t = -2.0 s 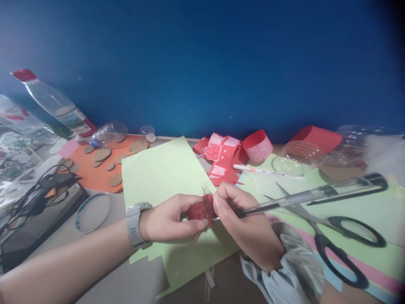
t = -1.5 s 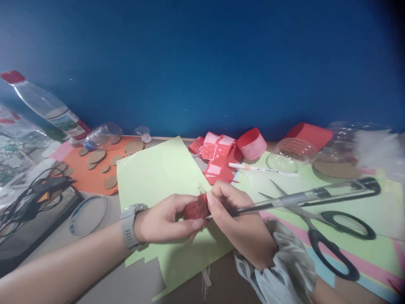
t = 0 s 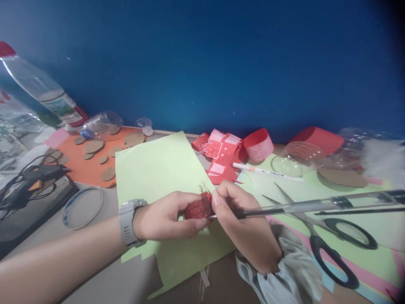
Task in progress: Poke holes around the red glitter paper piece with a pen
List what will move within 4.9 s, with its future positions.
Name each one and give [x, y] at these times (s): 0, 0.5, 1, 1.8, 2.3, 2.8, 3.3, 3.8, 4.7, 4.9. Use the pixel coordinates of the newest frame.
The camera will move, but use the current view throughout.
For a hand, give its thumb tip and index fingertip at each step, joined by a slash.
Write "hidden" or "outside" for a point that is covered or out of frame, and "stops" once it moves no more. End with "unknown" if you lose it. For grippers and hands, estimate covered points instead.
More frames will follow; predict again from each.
clear pen with black cap: [307, 206] [304, 208] [305, 207] [297, 202] [297, 201] [299, 203] [297, 201] [301, 202] [303, 210] [302, 213]

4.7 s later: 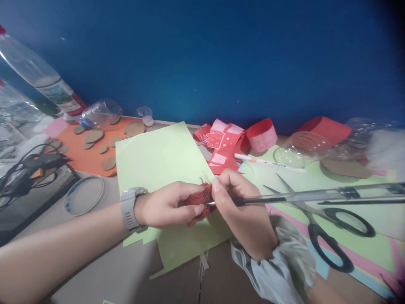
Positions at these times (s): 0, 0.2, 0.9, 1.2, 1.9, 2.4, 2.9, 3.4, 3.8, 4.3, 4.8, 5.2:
clear pen with black cap: [306, 196] [306, 198] [301, 194] [302, 193] [302, 193] [302, 192] [311, 194] [309, 193] [304, 190] [310, 197] [312, 198] [313, 201]
left hand: [206, 210]/[198, 216] [206, 210]/[198, 216] [204, 209]/[198, 216] [204, 209]/[199, 216] [204, 209]/[198, 216] [204, 209]/[198, 217] [207, 210]/[199, 216] [204, 202]/[200, 214] [205, 199]/[204, 212] [207, 204]/[202, 216] stops

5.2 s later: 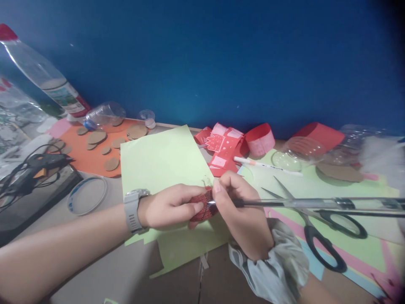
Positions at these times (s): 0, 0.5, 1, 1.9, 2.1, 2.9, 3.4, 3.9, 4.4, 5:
clear pen with black cap: [306, 203] [305, 201] [305, 200] [304, 200] [304, 200] [304, 218] [303, 205] [302, 206] [300, 203] [305, 204]

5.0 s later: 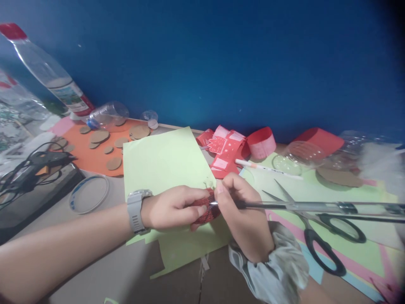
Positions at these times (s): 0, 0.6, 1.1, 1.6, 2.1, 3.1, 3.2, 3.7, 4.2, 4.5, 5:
clear pen with black cap: [307, 207] [312, 208] [308, 207] [310, 209] [315, 214] [313, 213] [313, 219] [308, 218] [307, 215] stops

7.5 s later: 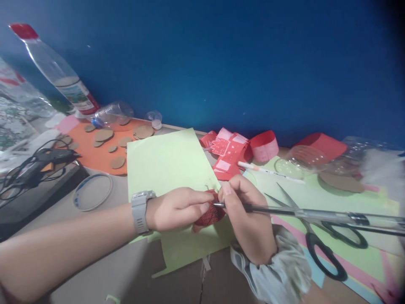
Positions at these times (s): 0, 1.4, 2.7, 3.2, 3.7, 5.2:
clear pen with black cap: [309, 215] [308, 223] [305, 220] [306, 222] [304, 222] [311, 222]
left hand: [212, 205]/[205, 224] [212, 208]/[203, 225] [212, 208]/[203, 225] [215, 214]/[206, 225] stops

